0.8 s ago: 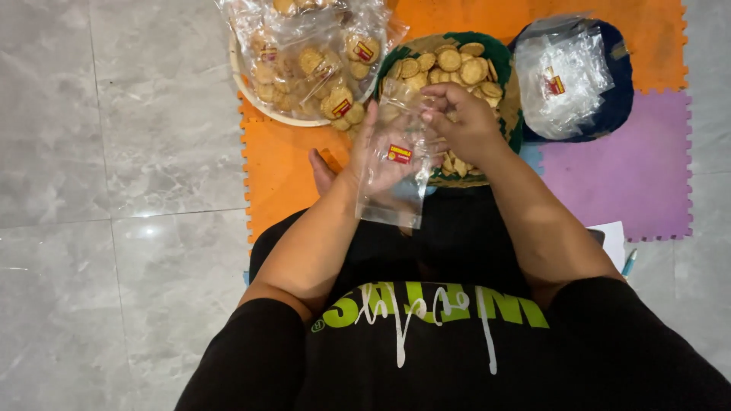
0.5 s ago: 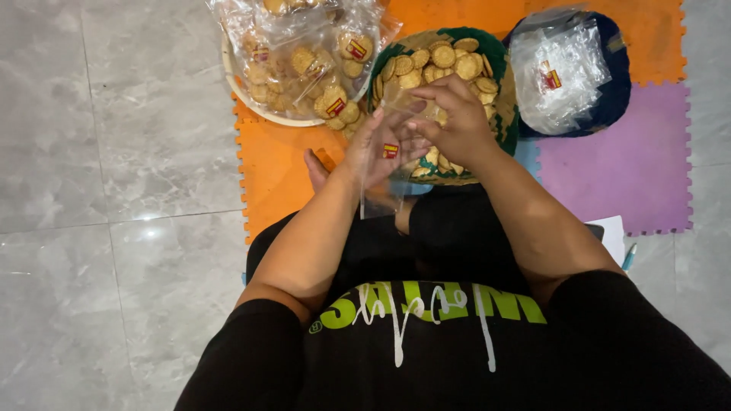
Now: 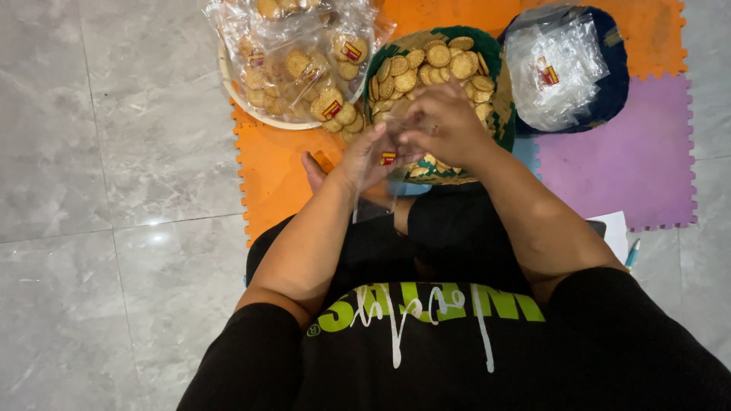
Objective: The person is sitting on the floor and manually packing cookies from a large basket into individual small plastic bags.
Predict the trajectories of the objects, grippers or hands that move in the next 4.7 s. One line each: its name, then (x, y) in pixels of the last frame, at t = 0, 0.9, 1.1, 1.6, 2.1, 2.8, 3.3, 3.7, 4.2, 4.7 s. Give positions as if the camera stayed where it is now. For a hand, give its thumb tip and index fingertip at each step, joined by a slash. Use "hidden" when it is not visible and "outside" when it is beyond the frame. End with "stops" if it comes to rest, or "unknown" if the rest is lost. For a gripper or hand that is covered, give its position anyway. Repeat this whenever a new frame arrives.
clear plastic bag with red and yellow label: (385, 160) (369, 141) (351, 132) (350, 128) (361, 137) (379, 148) (382, 159) (386, 172) (385, 160) (386, 153)
round golden cookie: hidden hidden hidden hidden (433, 68) (437, 54) (402, 126) (399, 147) (386, 145) (382, 137)
left hand: (382, 120)/(419, 114) (361, 99)/(388, 97) (320, 87)/(353, 85) (313, 82)/(349, 76) (337, 91)/(375, 91) (361, 104)/(402, 121) (374, 113)/(408, 122) (398, 163)/(407, 145) (393, 154)/(395, 130) (384, 148)/(393, 120)
right hand: (404, 139)/(412, 120) (439, 96)/(441, 79) (475, 80)/(475, 74) (406, 113)/(408, 92) (439, 76)/(444, 69) (449, 70)/(447, 57) (412, 118)/(409, 111) (411, 129)/(402, 128) (410, 108)/(400, 88) (486, 80)/(494, 80)

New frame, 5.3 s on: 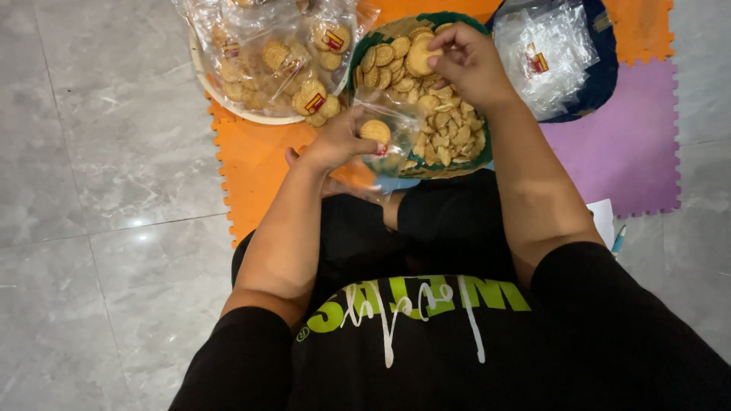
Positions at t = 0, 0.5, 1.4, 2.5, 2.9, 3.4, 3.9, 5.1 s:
round golden cookie: (375, 134) (373, 133) (366, 129) (368, 134) (359, 124) (364, 133) (364, 131) (359, 125)
round golden cookie: (424, 56) (404, 81) (389, 123) (384, 144) (375, 131) (380, 142) (380, 139) (375, 132)
round golden cookie: hidden hidden (449, 55) (449, 55) (449, 55) (446, 55) (421, 50) (388, 82)
left hand: (375, 150)/(382, 107) (373, 151)/(387, 121) (370, 151)/(362, 90) (370, 150)/(379, 121) (363, 134)/(371, 114) (370, 142)/(375, 122) (371, 143)/(377, 121) (368, 136)/(370, 112)
right hand: (432, 62)/(434, 48) (412, 86)/(410, 64) (396, 123)/(383, 114) (401, 137)/(393, 134) (456, 60)/(455, 58) (454, 65)/(450, 53) (429, 57)/(435, 29) (401, 84)/(392, 67)

